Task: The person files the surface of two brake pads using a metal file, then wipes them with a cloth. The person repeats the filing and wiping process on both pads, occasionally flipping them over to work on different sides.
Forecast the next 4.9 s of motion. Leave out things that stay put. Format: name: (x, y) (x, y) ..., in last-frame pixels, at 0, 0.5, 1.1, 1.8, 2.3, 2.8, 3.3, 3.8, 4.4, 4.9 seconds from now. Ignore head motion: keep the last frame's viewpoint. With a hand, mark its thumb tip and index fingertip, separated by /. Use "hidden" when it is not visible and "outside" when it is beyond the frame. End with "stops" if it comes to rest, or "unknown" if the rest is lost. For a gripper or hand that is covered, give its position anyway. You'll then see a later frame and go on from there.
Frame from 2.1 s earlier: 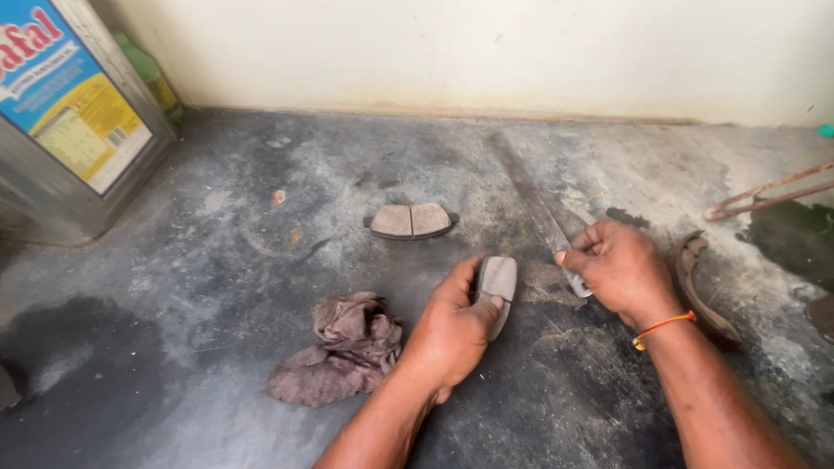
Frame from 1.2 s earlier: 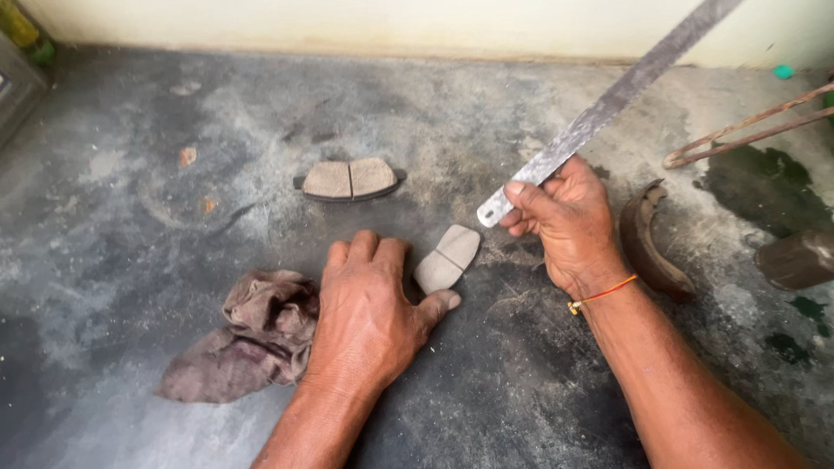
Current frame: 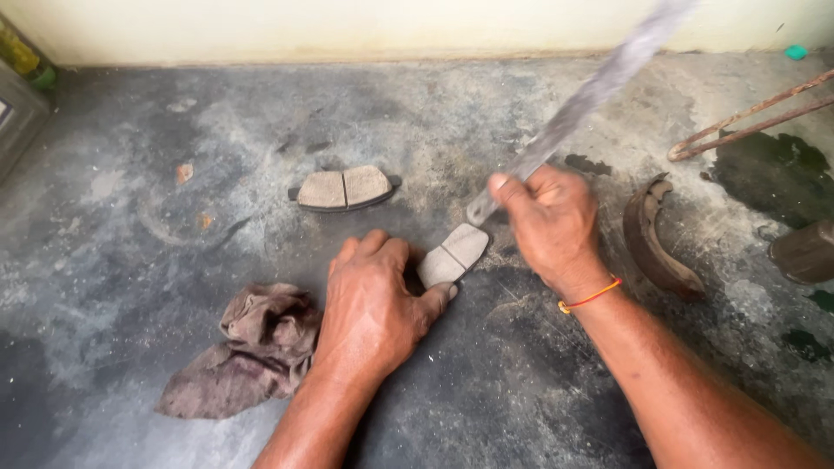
long flat metal file blade: (584, 104) (582, 99) (584, 100) (588, 102) (583, 105) (585, 103) (580, 104) (547, 100) (557, 102) (565, 114)
right hand: (498, 179)/(498, 204) (489, 183)/(490, 198) (492, 175)/(494, 196) (491, 180)/(501, 210) (487, 185)/(487, 212) (486, 180)/(486, 208) (484, 174)/(504, 216) (466, 201)/(490, 231) (467, 197)/(470, 214) (481, 192)/(481, 209)

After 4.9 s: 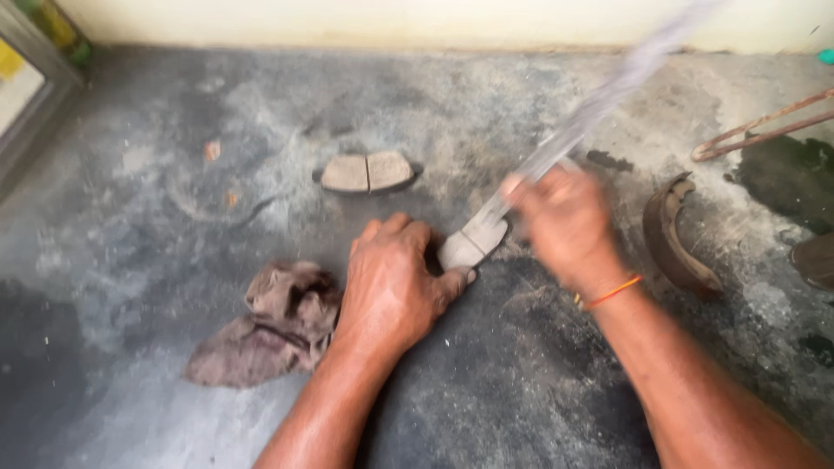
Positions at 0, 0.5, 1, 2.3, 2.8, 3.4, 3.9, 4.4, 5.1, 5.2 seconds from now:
long flat metal file blade: (597, 107) (595, 99) (611, 99) (577, 111) (564, 117) (580, 114) (577, 115) (539, 113) (548, 122) (577, 122)
right hand: (506, 184)/(505, 201) (499, 175)/(507, 209) (505, 175)/(512, 208) (488, 190)/(492, 217) (480, 196)/(484, 219) (478, 188)/(477, 217) (484, 186)/(491, 224) (460, 215)/(485, 245) (464, 202)/(469, 225) (476, 191)/(468, 219)

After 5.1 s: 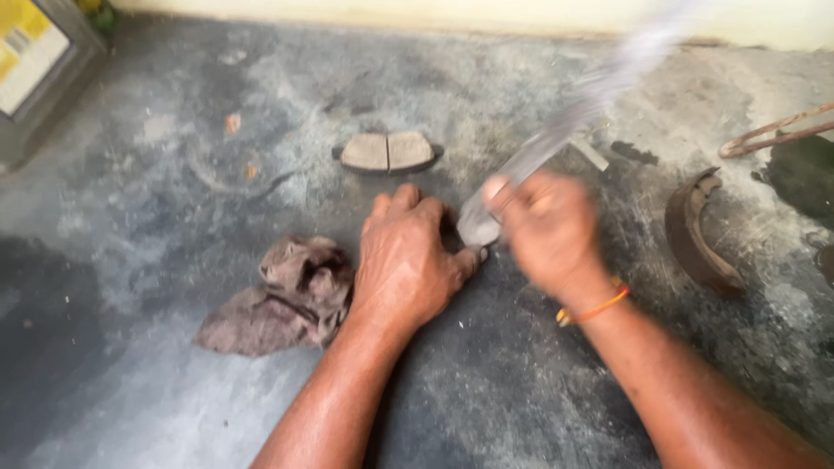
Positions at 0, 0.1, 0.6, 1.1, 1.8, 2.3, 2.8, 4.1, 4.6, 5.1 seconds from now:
long flat metal file blade: (581, 107) (612, 107) (579, 104) (655, 87) (617, 94) (635, 95) (630, 96) (484, 172) (504, 183) (525, 190)
grey grooved brake pad: (483, 228) (487, 227) (487, 227) (492, 218) (482, 216) (487, 214) (487, 211) (485, 215) (486, 216) (492, 217)
left hand: (476, 261)/(443, 232) (472, 263)/(442, 232) (474, 257)/(444, 228) (471, 260)/(443, 226) (471, 259)/(439, 228) (471, 255)/(445, 223) (473, 253)/(444, 220) (490, 254)/(458, 212) (484, 256)/(458, 216) (491, 252)/(463, 209)
right hand: (487, 185)/(491, 210) (501, 175)/(490, 203) (497, 190)/(499, 213) (539, 150)/(535, 179) (516, 166)/(512, 187) (534, 153)/(527, 178) (537, 163)/(540, 198) (530, 215)/(530, 196) (518, 230)/(526, 198) (535, 201)/(561, 179)

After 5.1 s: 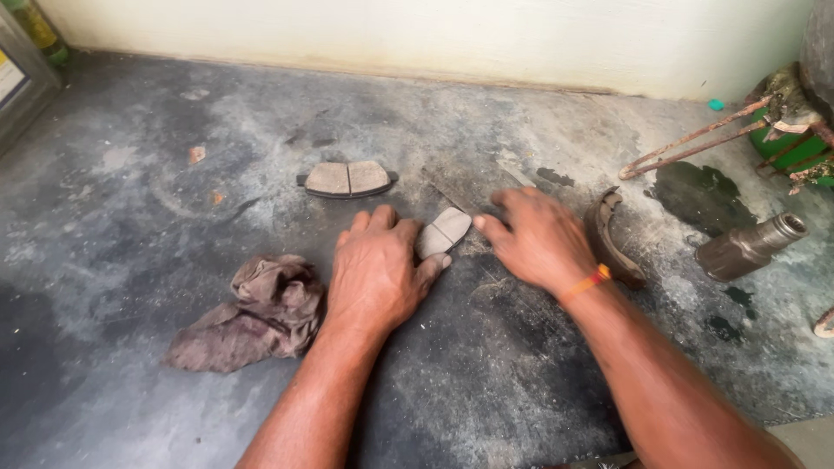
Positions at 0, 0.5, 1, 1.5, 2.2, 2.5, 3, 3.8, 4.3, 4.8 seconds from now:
long flat metal file blade: (469, 211) (465, 208) (469, 223) (445, 214) (444, 227) (441, 213) (451, 226) (460, 209) (444, 207) (443, 219)
right hand: (477, 220)/(497, 201) (472, 222)/(491, 210) (488, 238)/(476, 208) (476, 232)/(454, 204) (465, 249)/(443, 210) (467, 233)/(447, 201) (477, 247)/(452, 212) (487, 236)/(468, 202) (476, 226)/(453, 199) (466, 234)/(448, 202)

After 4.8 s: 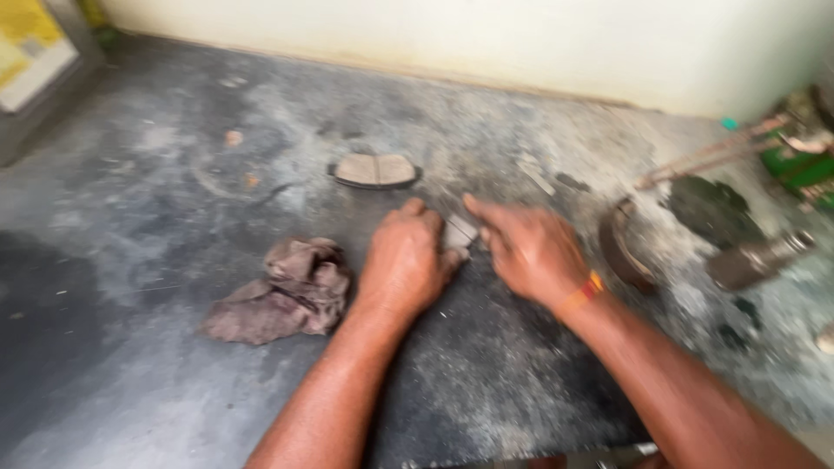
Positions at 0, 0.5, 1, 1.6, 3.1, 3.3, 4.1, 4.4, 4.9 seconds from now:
long flat metal file blade: (464, 215) (467, 205) (452, 223) (476, 208) (471, 229) (477, 214) (465, 221) (479, 227) (482, 209)
right hand: (485, 231)/(470, 199) (478, 220)/(465, 185) (469, 241)/(449, 209) (482, 221)/(477, 192) (481, 239)/(475, 211) (482, 232)/(478, 202) (477, 234)/(468, 204) (490, 245)/(484, 217) (489, 224)/(488, 197)

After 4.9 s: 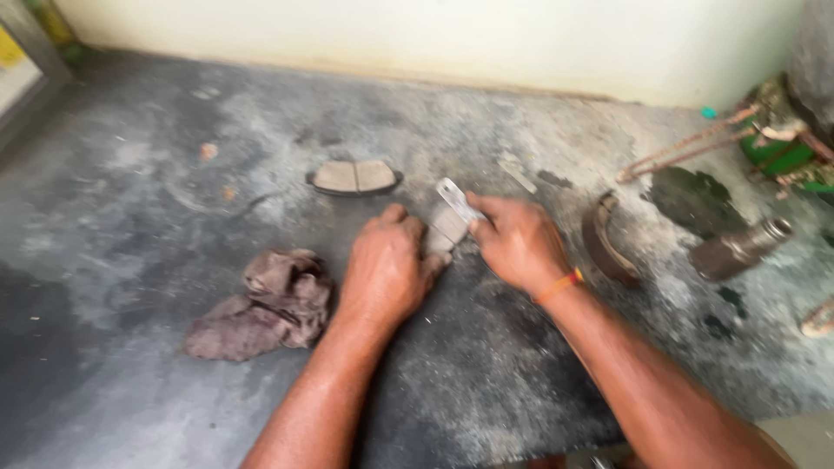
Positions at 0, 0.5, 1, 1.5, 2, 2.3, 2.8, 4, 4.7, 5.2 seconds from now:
long flat metal file blade: (465, 210) (474, 240) (461, 219) (455, 229) (448, 213) (475, 221) (487, 248) (452, 218) (448, 217) (441, 202)
grey grooved brake pad: (446, 229) (441, 235) (444, 237) (439, 244) (434, 232) (442, 230) (443, 240) (427, 227) stops
left hand: (443, 262)/(421, 238) (439, 260)/(417, 235) (441, 266)/(420, 242) (435, 263)/(415, 238) (431, 255)/(416, 225) (422, 245)/(413, 205) (465, 261)/(407, 183) (439, 258)/(407, 240) (434, 254)/(404, 232) (436, 259)/(407, 239)
right hand: (472, 224)/(471, 198) (482, 256)/(481, 224) (468, 235)/(469, 210) (469, 241)/(464, 214) (454, 225)/(451, 196) (484, 240)/(485, 215) (487, 250)/(484, 225) (455, 225)/(449, 202) (460, 227)/(450, 204) (440, 205)/(433, 179)

